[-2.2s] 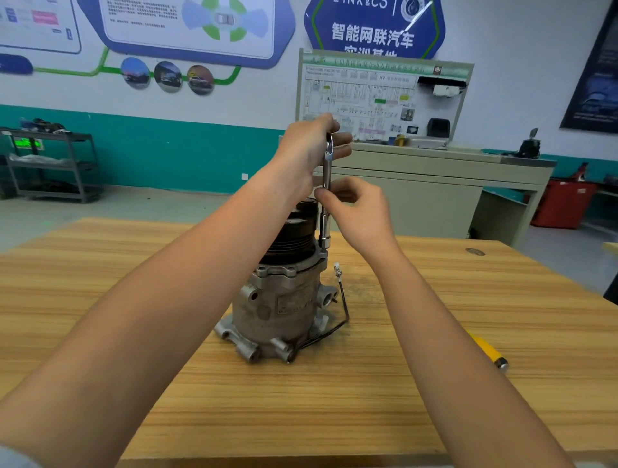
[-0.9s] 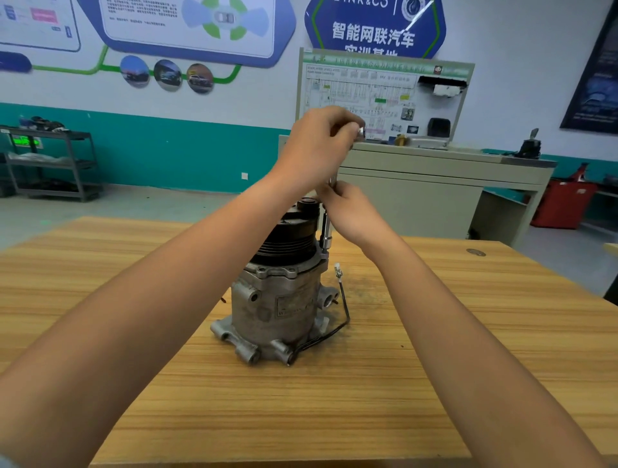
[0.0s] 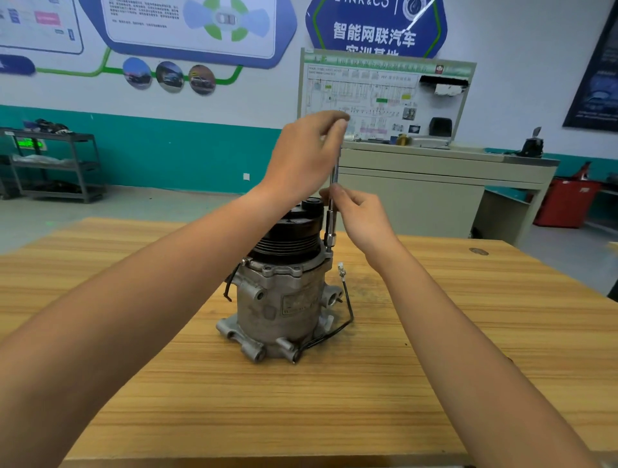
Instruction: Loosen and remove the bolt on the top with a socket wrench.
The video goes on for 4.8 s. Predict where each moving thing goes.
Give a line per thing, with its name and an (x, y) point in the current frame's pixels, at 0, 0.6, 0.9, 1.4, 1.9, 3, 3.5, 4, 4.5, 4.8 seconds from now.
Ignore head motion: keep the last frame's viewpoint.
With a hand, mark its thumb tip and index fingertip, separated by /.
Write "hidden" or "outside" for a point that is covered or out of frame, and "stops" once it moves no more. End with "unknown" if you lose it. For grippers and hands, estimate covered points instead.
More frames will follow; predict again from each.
L-shaped chrome socket wrench: (334, 181) (332, 190) (333, 185) (334, 185) (331, 178) (325, 186) (327, 185) (337, 201) (330, 181) (339, 180)
left hand: (340, 118)/(345, 114) (352, 139)/(364, 144) (342, 138)/(354, 136) (345, 113)/(351, 141) (348, 121)/(346, 145) (361, 122)/(361, 133) (334, 120)/(333, 123) (370, 141)/(375, 139) (340, 131)/(344, 132) (335, 117)/(355, 121)
right hand: (331, 179)/(315, 190) (325, 173)/(329, 184) (321, 183)/(330, 177) (333, 184)/(327, 203) (316, 179)/(319, 186) (317, 174)/(333, 202) (327, 181)/(324, 188) (336, 184)/(338, 205) (322, 184)/(314, 200) (336, 180)/(323, 196)

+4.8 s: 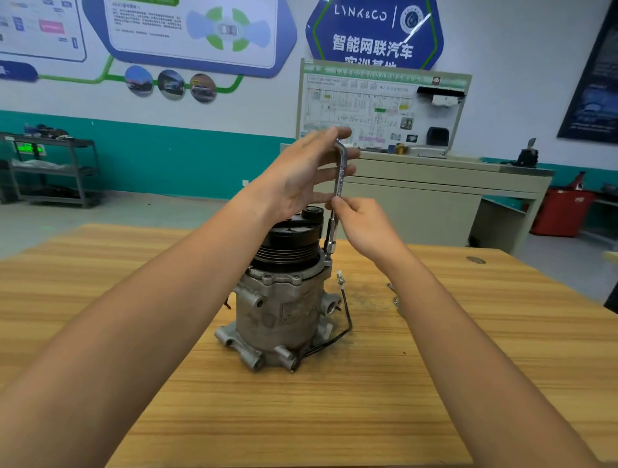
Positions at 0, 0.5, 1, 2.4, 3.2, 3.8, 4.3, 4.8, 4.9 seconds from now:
L-shaped chrome socket wrench: (338, 191) (329, 220) (330, 194) (437, 280) (386, 327) stops
left hand: (334, 129)/(354, 133) (349, 142)/(353, 142) (340, 136)/(342, 128) (223, 279)/(240, 276) (335, 248)/(338, 238) (337, 248)/(339, 248) (332, 245)/(335, 247) (329, 174)/(327, 167) (325, 178)/(319, 178)
right hand: (335, 190)/(322, 205) (325, 197)/(328, 221) (331, 193)/(322, 208) (411, 282)/(407, 284) (358, 265)/(356, 250) (321, 293)/(313, 282) (321, 297)/(315, 278) (417, 320)/(422, 327) (372, 345)/(383, 335)

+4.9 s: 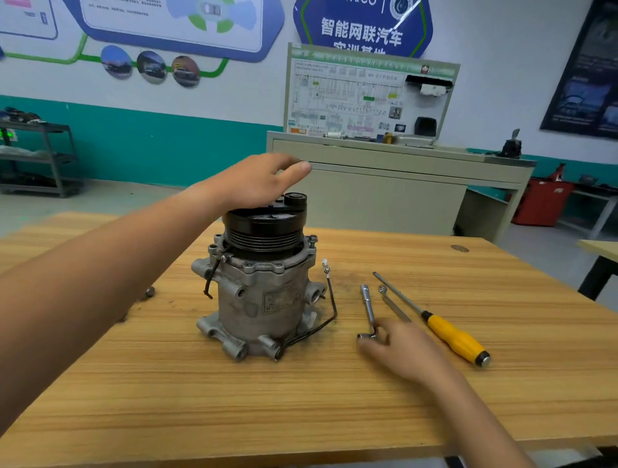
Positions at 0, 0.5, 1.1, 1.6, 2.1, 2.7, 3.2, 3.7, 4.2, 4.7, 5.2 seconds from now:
L-shaped chrome socket wrench: (370, 313) (382, 282) (343, 179) (321, 175) (316, 176) (311, 181) (326, 177) (310, 180) (315, 182) (372, 145) (376, 322)
left hand: (309, 164)/(304, 165) (313, 168)/(302, 179) (312, 175)/(303, 188) (309, 166)/(302, 176) (350, 126)/(366, 115) (349, 108)/(336, 133) (312, 124)/(326, 138) (343, 128)/(341, 136) (328, 121)/(337, 134) (322, 178)/(327, 180) (319, 237)/(322, 234)
right hand: (357, 333)/(368, 323) (396, 227)/(387, 246) (403, 127)/(393, 139) (362, 116)/(353, 133) (342, 124)/(319, 120) (309, 165)/(303, 167) (318, 157)/(314, 176) (307, 163)/(310, 156) (313, 165)/(309, 169) (377, 133)/(378, 140) (375, 325)/(361, 315)

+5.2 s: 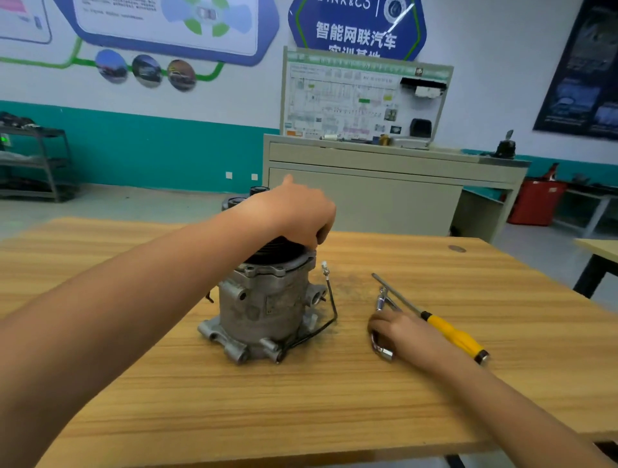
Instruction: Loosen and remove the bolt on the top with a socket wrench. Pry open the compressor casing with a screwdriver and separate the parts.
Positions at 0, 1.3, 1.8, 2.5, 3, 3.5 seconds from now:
yellow-handled screwdriver: (431, 319) (431, 319) (429, 320) (420, 331) (405, 349) (384, 352)
right hand: (375, 326)/(361, 316) (374, 319)/(369, 310) (431, 329)/(454, 337) unknown

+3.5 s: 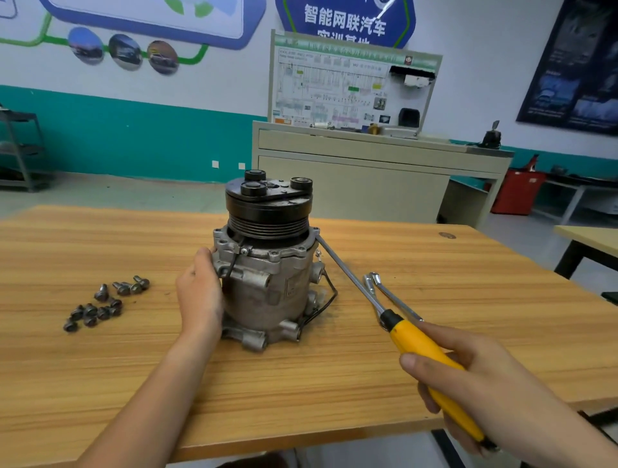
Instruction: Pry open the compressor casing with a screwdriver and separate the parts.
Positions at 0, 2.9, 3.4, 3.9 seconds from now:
yellow-handled screwdriver: (399, 329) (343, 341) hidden hidden
left hand: (201, 248)/(220, 265) (208, 237)/(229, 244) unknown
right hand: (395, 339)/(381, 310) (383, 372)/(350, 333) unknown

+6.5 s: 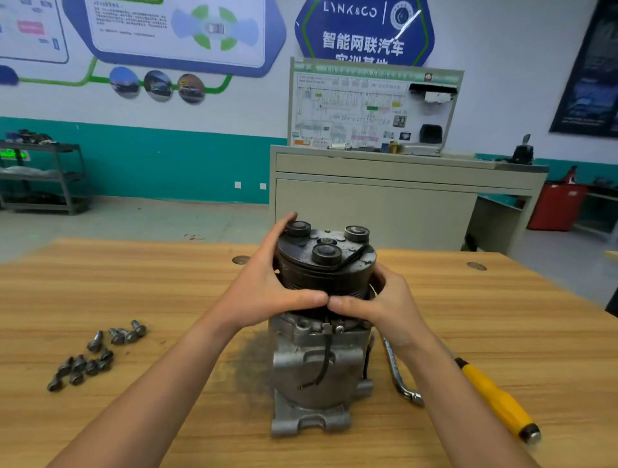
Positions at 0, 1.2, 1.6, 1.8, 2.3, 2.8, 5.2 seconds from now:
yellow-handled screwdriver: (468, 370) (468, 370) (508, 388) outside hidden hidden outside
metal compressor with black pulley: (322, 326) (323, 325) (326, 312) (326, 311) hidden hidden (329, 309)
left hand: (331, 302)/(302, 209) (285, 354)/(237, 272) (315, 385)/(274, 329) (312, 384)/(273, 330) unknown
right hand: (328, 310)/(335, 269) (471, 378)/(492, 371) (518, 420)/(508, 428) outside unknown

